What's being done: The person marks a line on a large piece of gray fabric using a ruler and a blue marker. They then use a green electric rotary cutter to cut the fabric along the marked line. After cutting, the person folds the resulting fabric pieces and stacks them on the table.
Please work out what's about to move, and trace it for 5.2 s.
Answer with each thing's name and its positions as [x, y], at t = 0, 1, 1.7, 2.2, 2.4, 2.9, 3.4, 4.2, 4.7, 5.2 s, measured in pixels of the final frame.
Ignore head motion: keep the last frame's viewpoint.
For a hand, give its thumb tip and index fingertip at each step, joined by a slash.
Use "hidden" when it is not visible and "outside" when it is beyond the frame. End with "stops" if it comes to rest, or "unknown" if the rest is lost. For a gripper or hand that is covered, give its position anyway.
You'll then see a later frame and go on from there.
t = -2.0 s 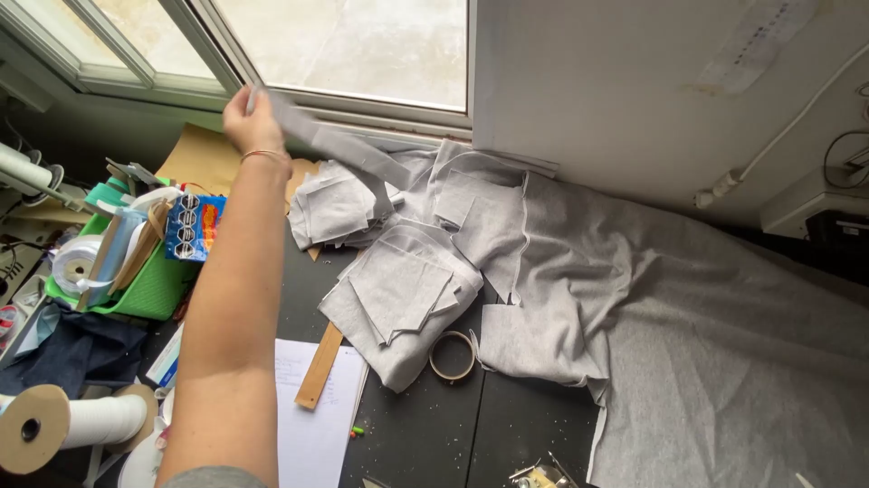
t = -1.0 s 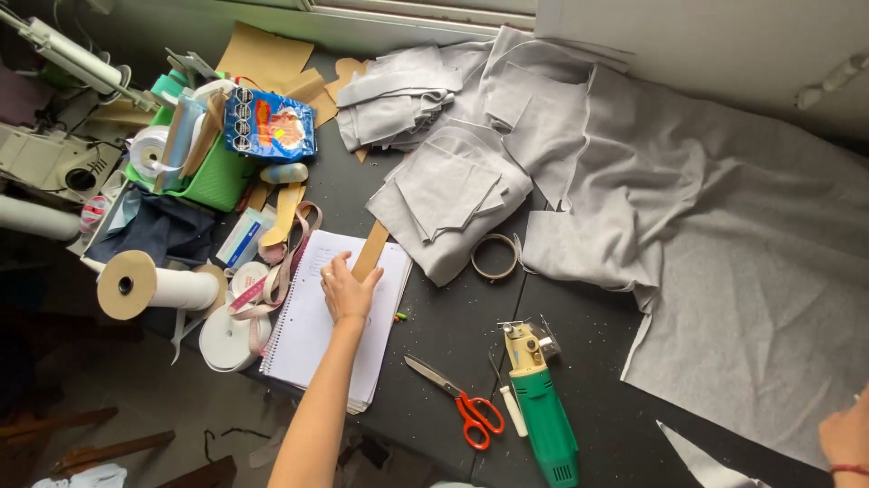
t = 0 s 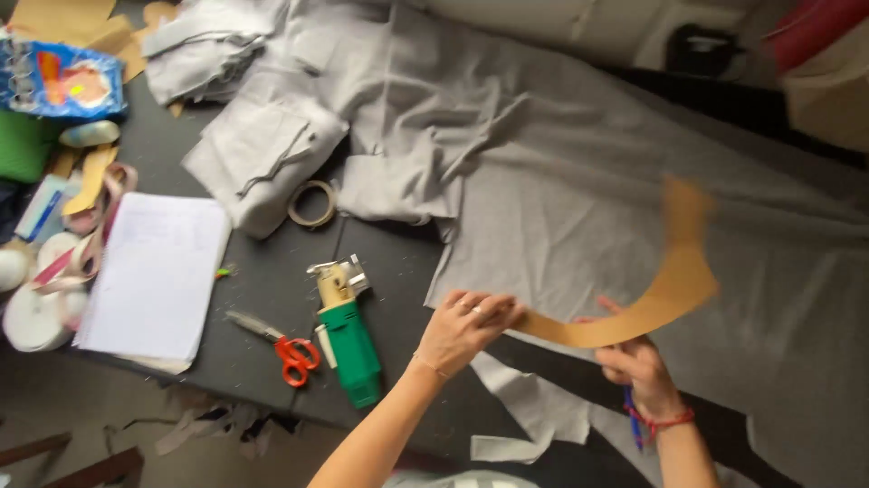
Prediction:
brown cardboard pattern ruler: [645, 314] [586, 347] [575, 347] [570, 343] [562, 337] [580, 348] [586, 354] [528, 344] [521, 344] [513, 338]
blue marker pen: [633, 413] [638, 439] [626, 440] [691, 382] [595, 334] [500, 298] [519, 309] [697, 357] [785, 383] [755, 413]
left hand: [499, 315]/[521, 307] [503, 355]/[518, 333] [507, 348]/[524, 328] [506, 341]/[520, 325] [507, 345]/[521, 323] [506, 342]/[511, 326] [511, 338]/[516, 323] [637, 368]/[643, 368] [677, 356]/[698, 353] [679, 353]/[715, 350]
right hand: [601, 353]/[600, 304] [644, 360]/[655, 378] [642, 362]/[650, 378] [742, 372]/[753, 357] [608, 324]/[612, 307] [484, 293]/[482, 287] [504, 303]/[504, 296] [680, 345]/[681, 343] [772, 358]/[766, 354] [756, 383]/[755, 373]

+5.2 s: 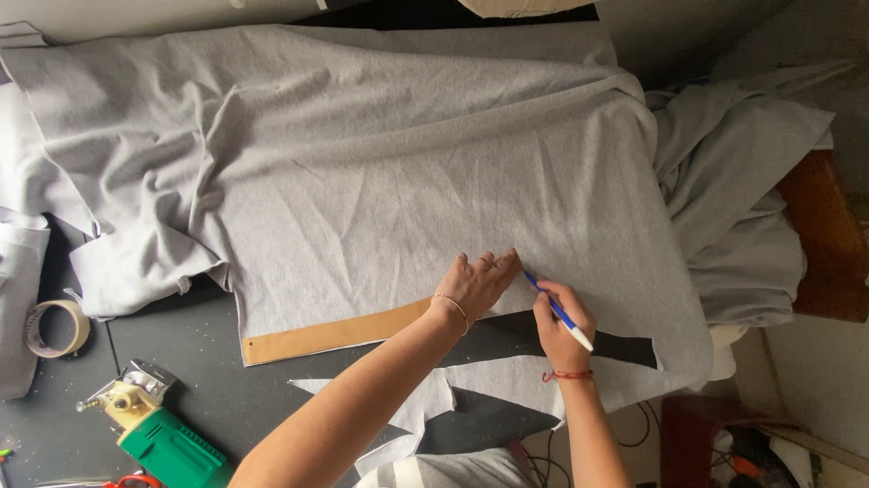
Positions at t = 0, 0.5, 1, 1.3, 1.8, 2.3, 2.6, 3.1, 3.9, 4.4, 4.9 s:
brown cardboard pattern ruler: [387, 323] [380, 323] [388, 314] [354, 333] [540, 457] outside hidden hidden hidden hidden hidden
blue marker pen: [558, 310] [486, 341] [553, 336] stops
green electric rotary cutter: [160, 436] [160, 436] [160, 436] [160, 436] [160, 436] [160, 436] [160, 436] [149, 436] outside outside [488, 485]
jagged gray fabric scrap: [424, 403] [424, 403] [424, 403] [424, 403] [424, 403] [424, 403] [424, 403] [424, 403] [397, 402] [406, 398] [407, 397]
left hand: [489, 285]/[516, 265] [479, 303]/[518, 263] [445, 328]/[458, 299] [427, 349]/[436, 337] outside outside outside outside [334, 470]/[332, 444] [412, 412]/[397, 405] [395, 410]/[382, 407]
right hand: [541, 290]/[535, 282] [485, 326]/[480, 315] [537, 359]/[561, 363] [480, 429]/[495, 398] outside outside outside outside outside outside outside

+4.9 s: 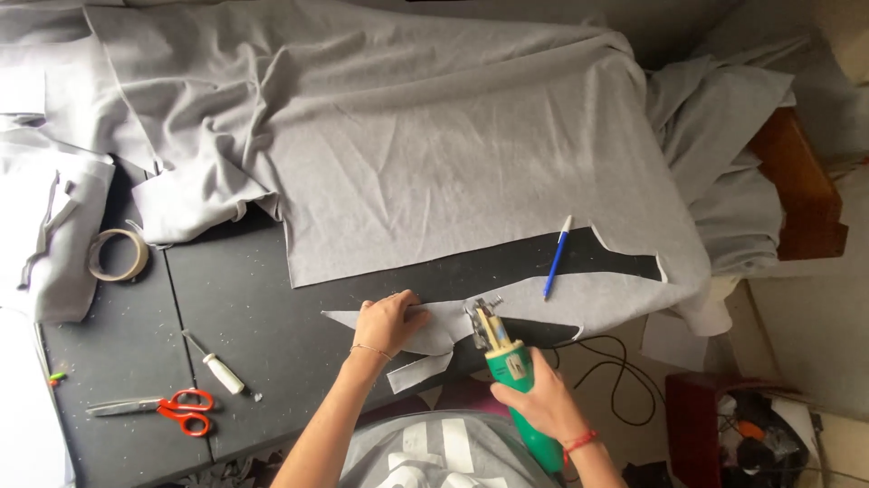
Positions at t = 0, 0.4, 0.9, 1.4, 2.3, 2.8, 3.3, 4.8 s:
green electric rotary cutter: [513, 373] [505, 347] [499, 324] [494, 302] [527, 308] [527, 310] [525, 286] [571, 250]
jagged gray fabric scrap: [428, 332] [434, 342] [247, 466] hidden hidden hidden hidden hidden
left hand: [425, 315]/[413, 315] [412, 342]/[405, 334] outside [283, 471]/[275, 484] [468, 239]/[478, 227] [467, 235]/[472, 217] stops
right hand: [498, 387]/[517, 376] [477, 355]/[497, 339] unknown

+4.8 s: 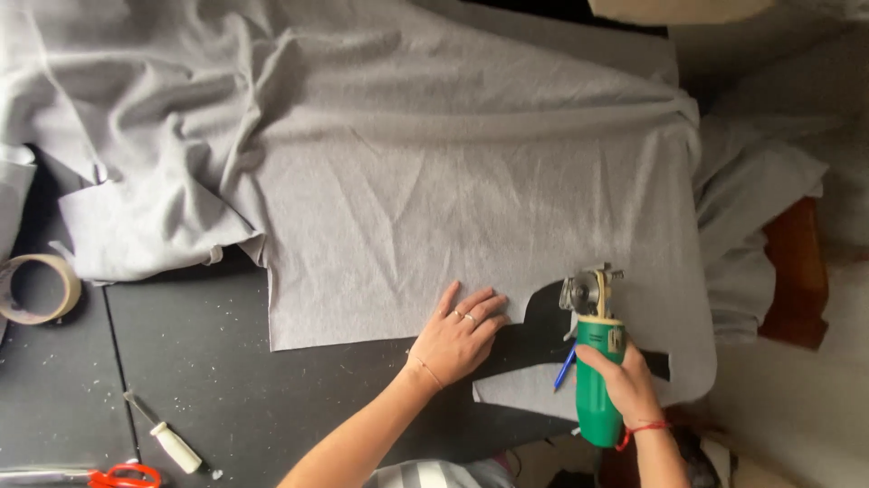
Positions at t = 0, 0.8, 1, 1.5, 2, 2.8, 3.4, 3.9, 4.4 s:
green electric rotary cutter: [599, 355] [627, 310] [650, 296] [643, 251] [608, 251] [531, 282] [445, 305] [370, 318] [261, 350]
left hand: [494, 333]/[502, 319] [506, 330]/[518, 321] [494, 340]/[514, 322] [497, 340]/[513, 327] [495, 339]/[510, 328] [438, 352]/[442, 338] [373, 363]/[373, 350] [358, 376]/[360, 364] [349, 392]/[351, 375]
right hand: [581, 349]/[584, 347] [604, 308]/[605, 297] [634, 312]/[625, 284] [656, 277]/[632, 250] [634, 271]/[600, 245] [557, 304]/[514, 258] [470, 338]/[459, 293] [395, 350]/[393, 300] [302, 365]/[301, 332]

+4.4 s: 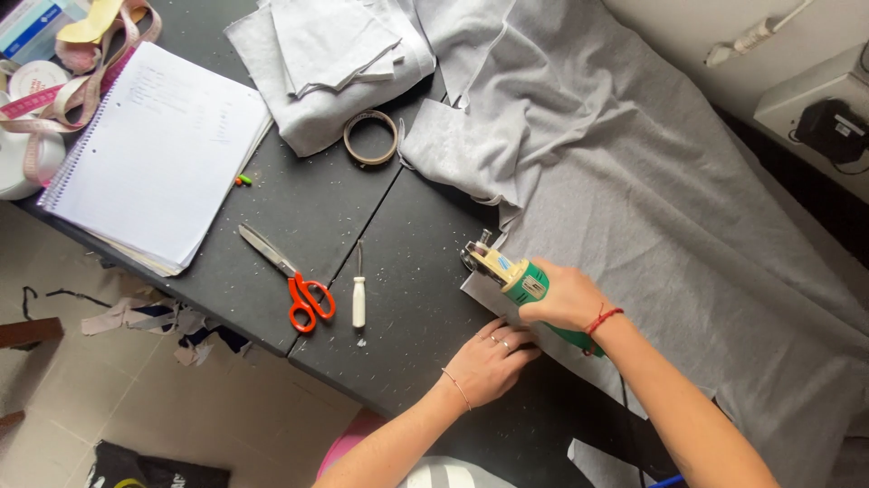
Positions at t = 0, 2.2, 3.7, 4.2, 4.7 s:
green electric rotary cutter: [525, 285] [455, 352] [479, 378] [516, 361] [559, 343]
large gray fabric sheet: [665, 251] [649, 245] [727, 373] stops
curved gray fabric strip: [505, 306] [303, 56] [303, 56] [359, 41] [387, 92]
stack of gray fabric panels: [333, 81] [333, 81] [333, 81] [334, 65] [323, 19]
bunch of small gray fabric pieces: [330, 43] [330, 43] [330, 43] [329, 12] outside
left hand: [520, 362]/[539, 350] [467, 161]/[439, 126] [511, 266]/[531, 250] [347, 99]/[335, 36] [288, 5]/outside
right hand: [528, 316]/[532, 294] [431, 369]/[476, 350] unknown

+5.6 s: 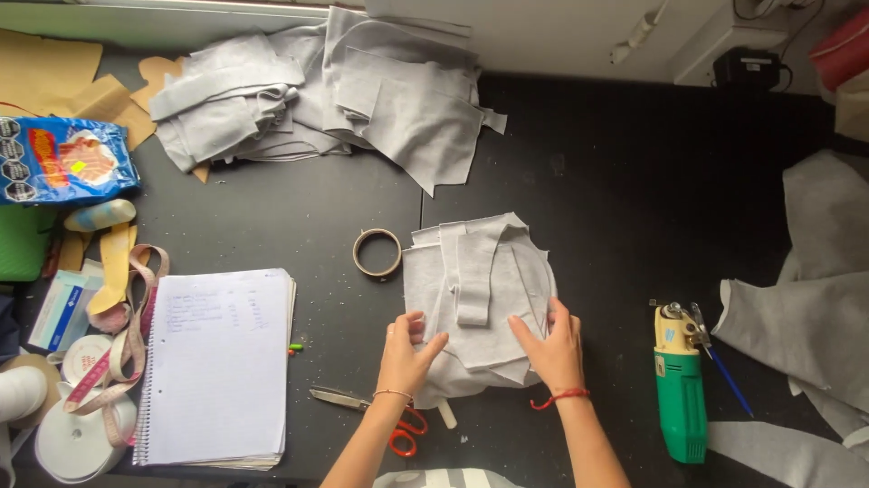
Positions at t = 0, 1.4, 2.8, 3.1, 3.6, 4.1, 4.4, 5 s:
curved gray fabric strip: [474, 271] [683, 275] stops
stack of gray fabric panels: [478, 312] [489, 303] [497, 374] [510, 380] [514, 382] [435, 331] [443, 332] [451, 339]
bunch of small gray fabric pieces: [492, 305] [651, 298] [664, 313] stops
gray fabric sleeve piece: hidden hidden [424, 311] [422, 309] [424, 305] [279, 264] [278, 270] [265, 263]
left hand: [445, 336]/[422, 316] [468, 290]/[447, 276] [363, 325]/[339, 303] [453, 366]/[457, 351] [458, 355]/[459, 351] [245, 319]/[204, 321] [333, 335]/[326, 320] [386, 282]/[383, 256]
right hand: [512, 323]/[552, 301] [633, 357]/[640, 325] [594, 355]/[602, 336] [532, 368]/[543, 353] [541, 367]/[554, 358] [445, 340]/[447, 326] [448, 346]/[454, 332] [524, 374]/[549, 371]

